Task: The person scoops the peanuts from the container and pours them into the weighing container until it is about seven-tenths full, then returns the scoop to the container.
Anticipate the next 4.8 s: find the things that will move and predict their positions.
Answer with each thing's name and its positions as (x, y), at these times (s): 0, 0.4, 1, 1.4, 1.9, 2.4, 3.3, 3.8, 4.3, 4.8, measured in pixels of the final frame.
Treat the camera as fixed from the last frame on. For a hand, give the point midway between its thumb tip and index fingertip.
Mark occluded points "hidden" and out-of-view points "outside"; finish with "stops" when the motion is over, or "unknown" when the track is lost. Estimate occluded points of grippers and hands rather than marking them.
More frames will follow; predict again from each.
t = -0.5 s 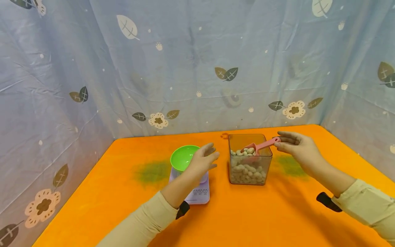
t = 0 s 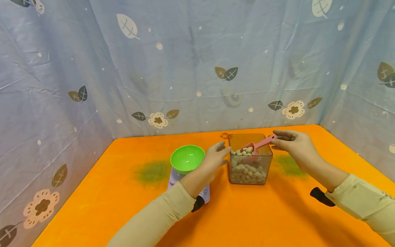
pink plastic scoop: (255, 147) (254, 147) (252, 147) (251, 145) (251, 146) (251, 142) (263, 139) (259, 134) (244, 133) (225, 136)
left hand: (229, 144) (233, 145) (233, 146) (233, 146) (233, 147) (233, 146) (215, 147) (188, 146) (171, 152) (173, 161)
right hand: (274, 135) (263, 138) (256, 140) (256, 139) (256, 138) (263, 136) (284, 135) (279, 131) (262, 129) (241, 131)

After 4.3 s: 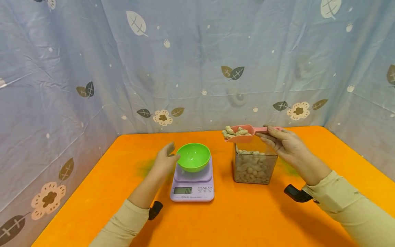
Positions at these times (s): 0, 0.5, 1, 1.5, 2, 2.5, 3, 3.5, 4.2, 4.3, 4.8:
pink plastic scoop: (251, 131) (231, 135) (214, 138) (221, 133) (241, 128) (259, 129) (269, 129) (272, 134) (265, 137) (266, 137) (260, 143)
left hand: (176, 149) (178, 158) (178, 157) (177, 157) (168, 154) (168, 147) (185, 149) (206, 149) (234, 145) (236, 145) (238, 145)
right hand: (269, 127) (247, 129) (222, 132) (231, 125) (257, 120) (277, 122) (289, 123) (288, 124) (270, 128) (270, 128) (259, 135)

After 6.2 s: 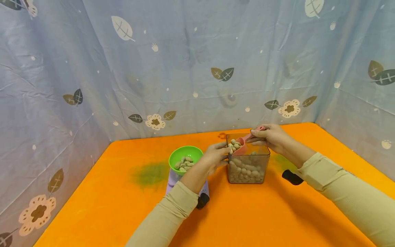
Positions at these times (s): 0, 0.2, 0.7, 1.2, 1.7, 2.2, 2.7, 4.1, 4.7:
pink plastic scoop: (243, 143) (246, 140) (251, 138) (257, 135) (262, 130) (259, 126) (251, 122) (221, 131) (209, 139)
left hand: (231, 146) (230, 145) (230, 145) (230, 145) (230, 144) (229, 145) (207, 140) (170, 157) (172, 161)
right hand: (251, 133) (257, 131) (266, 130) (274, 127) (281, 123) (277, 118) (269, 114) (235, 122) (220, 129)

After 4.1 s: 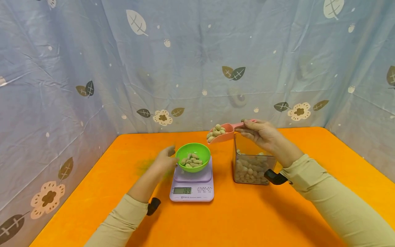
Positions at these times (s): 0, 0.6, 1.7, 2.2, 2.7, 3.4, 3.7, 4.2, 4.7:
pink plastic scoop: (230, 130) (217, 138) (240, 127) (262, 124) (276, 126) (274, 137) (270, 142) (266, 150) (261, 151)
left hand: (177, 153) (178, 158) (172, 152) (179, 143) (203, 143) (232, 144) (237, 144) stops
right hand: (245, 122) (229, 128) (255, 116) (279, 112) (295, 113) (282, 124) (273, 129) (260, 141) (261, 140)

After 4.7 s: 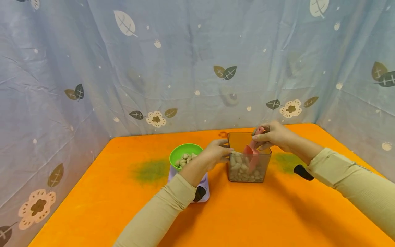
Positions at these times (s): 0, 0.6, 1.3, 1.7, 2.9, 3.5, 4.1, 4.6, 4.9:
pink plastic scoop: (253, 149) (245, 148) (249, 143) (255, 140) (264, 128) (247, 125) (225, 132) (209, 139) (214, 130)
left hand: (233, 145) (233, 145) (233, 145) (233, 145) (214, 142) (181, 139) (170, 153) (173, 158) (173, 158)
right hand: (253, 139) (249, 135) (261, 131) (269, 130) (281, 119) (262, 117) (240, 122) (219, 128) (225, 119)

